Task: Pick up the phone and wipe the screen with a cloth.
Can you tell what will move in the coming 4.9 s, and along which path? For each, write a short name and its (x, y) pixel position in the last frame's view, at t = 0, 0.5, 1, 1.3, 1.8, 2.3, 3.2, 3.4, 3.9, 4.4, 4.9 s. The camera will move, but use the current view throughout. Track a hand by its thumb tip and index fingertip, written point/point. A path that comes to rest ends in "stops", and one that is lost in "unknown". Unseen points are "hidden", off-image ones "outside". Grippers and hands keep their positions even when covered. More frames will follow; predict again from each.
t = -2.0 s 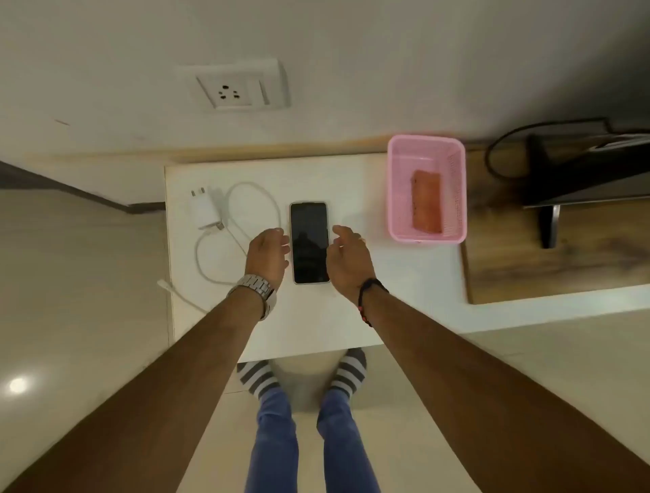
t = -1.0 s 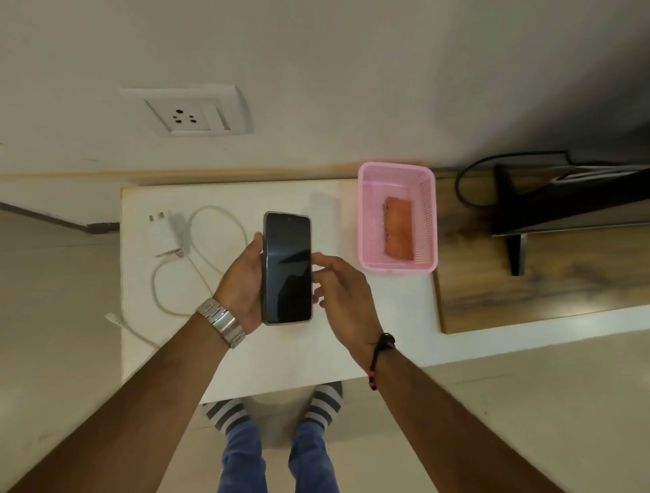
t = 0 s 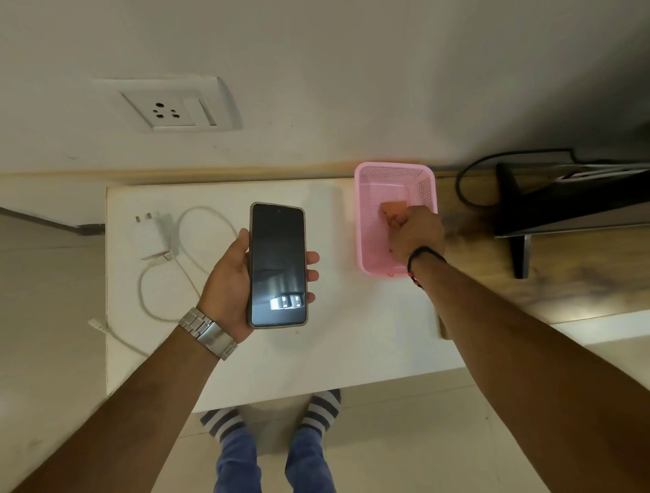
black smartphone: (278, 265) (291, 239) (281, 213) (280, 233) (277, 238) (280, 259) (259, 269) (244, 272) (249, 259) (234, 221) (243, 225)
orange cloth: (394, 217) (394, 213) (221, 199) (277, 199) (246, 242) (230, 211) (258, 122) (240, 220) (281, 104) (252, 256) (217, 320)
left hand: (244, 234)/(299, 238) (237, 190)/(319, 201) (199, 124)/(315, 149) (198, 182)/(289, 191) (218, 192)/(298, 198) (190, 189)/(297, 211) (51, 164)/(288, 195) (30, 167)/(280, 196) (57, 144)/(293, 181) (47, 124)/(280, 160) (51, 133)/(298, 165)
right hand: (391, 211)/(392, 224) (409, 195)/(396, 158) (253, 281)/(228, 206) (252, 333)/(235, 253) (219, 363)/(208, 319) (177, 299)/(197, 248) (273, 179)/(240, 128) (263, 351)/(215, 278) (338, 172)/(288, 114) (311, 367)/(252, 317) (260, 452)/(200, 391)

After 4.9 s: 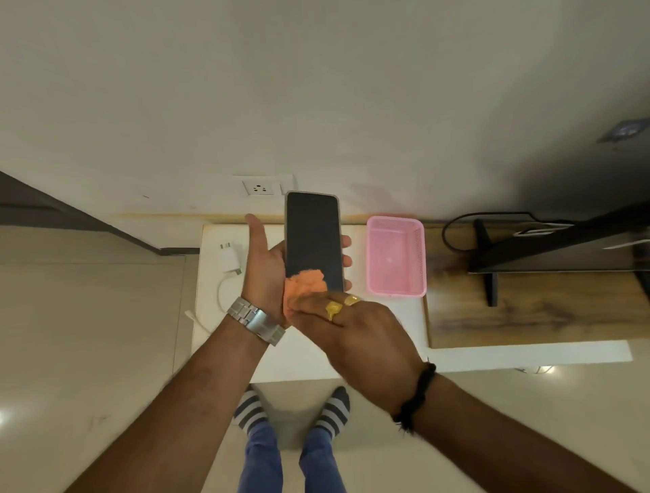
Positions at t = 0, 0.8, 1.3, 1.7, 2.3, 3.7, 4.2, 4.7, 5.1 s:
black smartphone: (314, 252) (316, 268) (317, 276) (316, 272) (307, 271) (311, 260) (315, 274) stops
orange cloth: (303, 289) (307, 270) (301, 277) (303, 261) (321, 247) (294, 265) (325, 252) (352, 251) (341, 200)
left hand: (252, 216)/(337, 228) (254, 229)/(332, 244) (240, 233)/(339, 251) (240, 224)/(339, 240) (238, 227)/(329, 242) (238, 222)/(328, 235) (250, 232)/(334, 244) stops
right hand: (318, 340)/(299, 311) (312, 315)/(297, 288) (303, 312)/(294, 294) (308, 296)/(288, 272) (337, 286)/(317, 259) (298, 303)/(288, 281) (338, 241)/(325, 236) (363, 228)/(339, 234) (339, 225)/(345, 231)

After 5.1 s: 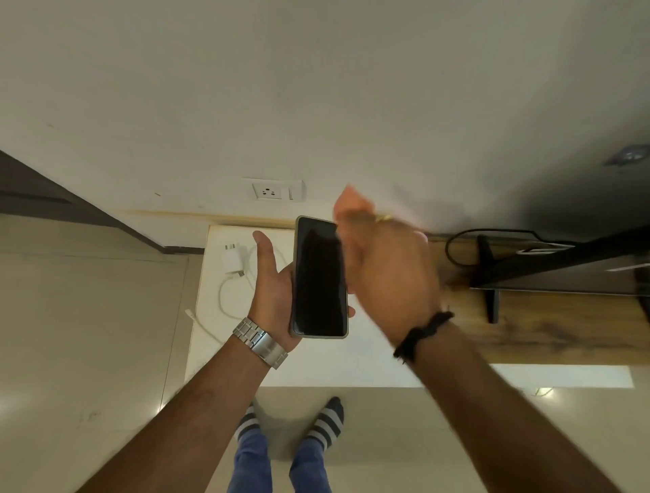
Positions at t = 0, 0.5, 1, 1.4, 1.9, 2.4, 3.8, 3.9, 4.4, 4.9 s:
black smartphone: (320, 278) (318, 263) (315, 260) (321, 262) (322, 264) (306, 259) (321, 273) (324, 274) (331, 279) (329, 304)
orange cloth: (350, 206) (323, 242) (314, 251) (314, 255) (325, 245) (330, 291) (345, 268) (348, 271) (357, 230) (348, 233)
left hand: (259, 232)/(339, 247) (253, 224)/(339, 241) (251, 221)/(334, 233) (252, 225)/(337, 235) (300, 237)/(334, 241) (283, 236)/(319, 239) (314, 241)/(331, 263) (316, 243)/(334, 264) (324, 247)/(346, 263) (320, 251)/(371, 292)
right hand: (347, 230)/(352, 237) (292, 316)/(300, 257) (318, 313)/(296, 260) (303, 296)/(295, 283) (325, 256)/(311, 260) (334, 325)/(328, 296) (359, 294)/(349, 291) (359, 298)/(349, 294) (371, 233)/(356, 237) (358, 238)/(341, 238)

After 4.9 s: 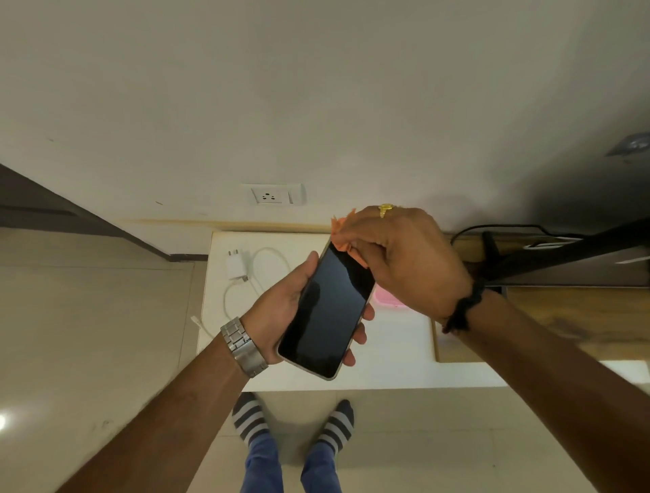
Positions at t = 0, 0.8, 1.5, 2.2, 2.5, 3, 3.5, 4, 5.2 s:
black smartphone: (329, 307) (330, 301) (339, 286) (324, 251) (318, 242) (313, 250) (326, 250) (331, 262) (338, 294)
orange cloth: (345, 235) (343, 233) (321, 230) (308, 287) (305, 292) (315, 296) (317, 278) (331, 242) (319, 240)
left hand: (319, 254)/(372, 294) (319, 256)/(367, 284) (320, 250)/(356, 262) (303, 229)/(343, 240) (291, 217)/(339, 227) (285, 213)/(337, 224) (296, 223)/(346, 230) (306, 231)/(343, 231) (320, 256)/(355, 268)
right hand: (355, 240)/(339, 240) (361, 239)/(345, 237) (335, 228)/(316, 230) (311, 276)/(304, 285) (313, 291)/(311, 282) (335, 302)/(333, 304) (325, 297)/(315, 293) (339, 248)/(327, 251) (331, 253)/(316, 254)

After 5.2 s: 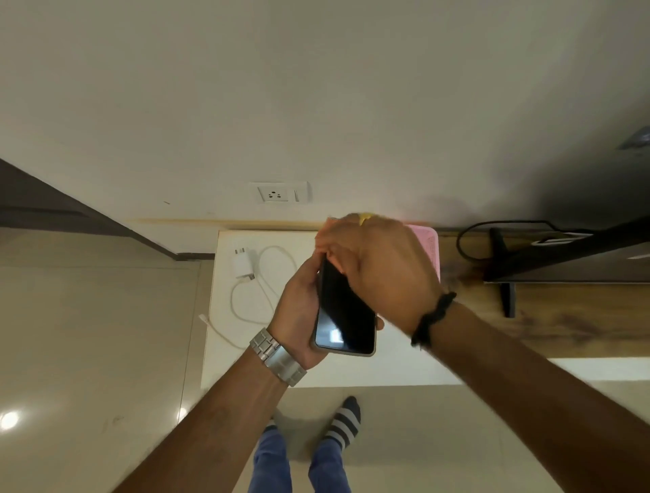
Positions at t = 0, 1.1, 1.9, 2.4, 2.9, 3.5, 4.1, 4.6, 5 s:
black smartphone: (346, 292) (327, 263) (343, 274) (345, 286) (329, 282) (333, 278) (333, 278) (328, 265) (317, 256)
orange cloth: (327, 238) (321, 298) (328, 251) (330, 222) (366, 228) (316, 256) (338, 249) (343, 268) (338, 294)
left hand: (328, 254)/(363, 266) (301, 231)/(352, 240) (321, 244)/(360, 251) (322, 255)/(358, 266) (311, 251)/(353, 257) (313, 248)/(348, 253) (317, 249)/(354, 254) (312, 238)/(347, 241) (296, 231)/(339, 235)
right hand: (340, 251)/(324, 252) (349, 330)/(323, 331) (338, 275)/(323, 268) (342, 237)/(325, 238) (381, 235)/(365, 235) (326, 277)/(313, 272) (348, 278)/(339, 282) (365, 295)/(346, 287) (358, 346)/(341, 316)

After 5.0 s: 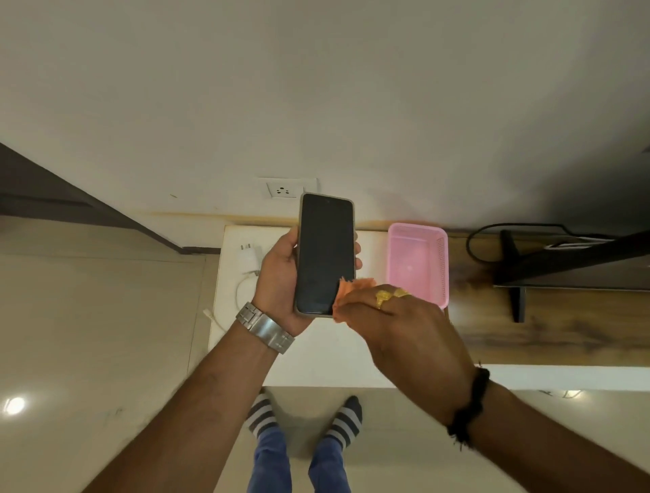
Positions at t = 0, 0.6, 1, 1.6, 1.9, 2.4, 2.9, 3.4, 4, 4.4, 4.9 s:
black smartphone: (326, 255) (343, 275) (347, 285) (337, 271) (346, 273) (323, 279) (321, 270) (325, 270) (327, 275) (333, 280) (330, 284)
orange cloth: (347, 295) (326, 281) (332, 254) (343, 272) (345, 229) (337, 255) (325, 308) (312, 271) (334, 271) (330, 292) (323, 323)
left hand: (305, 229)/(349, 234) (325, 249)/(361, 255) (321, 249)/(360, 255) (315, 240)/(358, 249) (325, 244)/(361, 254) (306, 252)/(345, 259) (300, 252)/(338, 257) (305, 252)/(336, 259) (310, 257)/(338, 260) (315, 263)/(344, 269) (311, 266)/(342, 273)
right hand: (367, 349)/(350, 317) (324, 313)/(315, 307) (335, 283)/(323, 277) (348, 312)/(333, 305) (352, 240)/(345, 235) (357, 262)/(336, 257) (335, 346)/(320, 328) (322, 275)/(312, 272) (341, 278)/(334, 271) (340, 291)/(328, 290) (326, 350)/(316, 336)

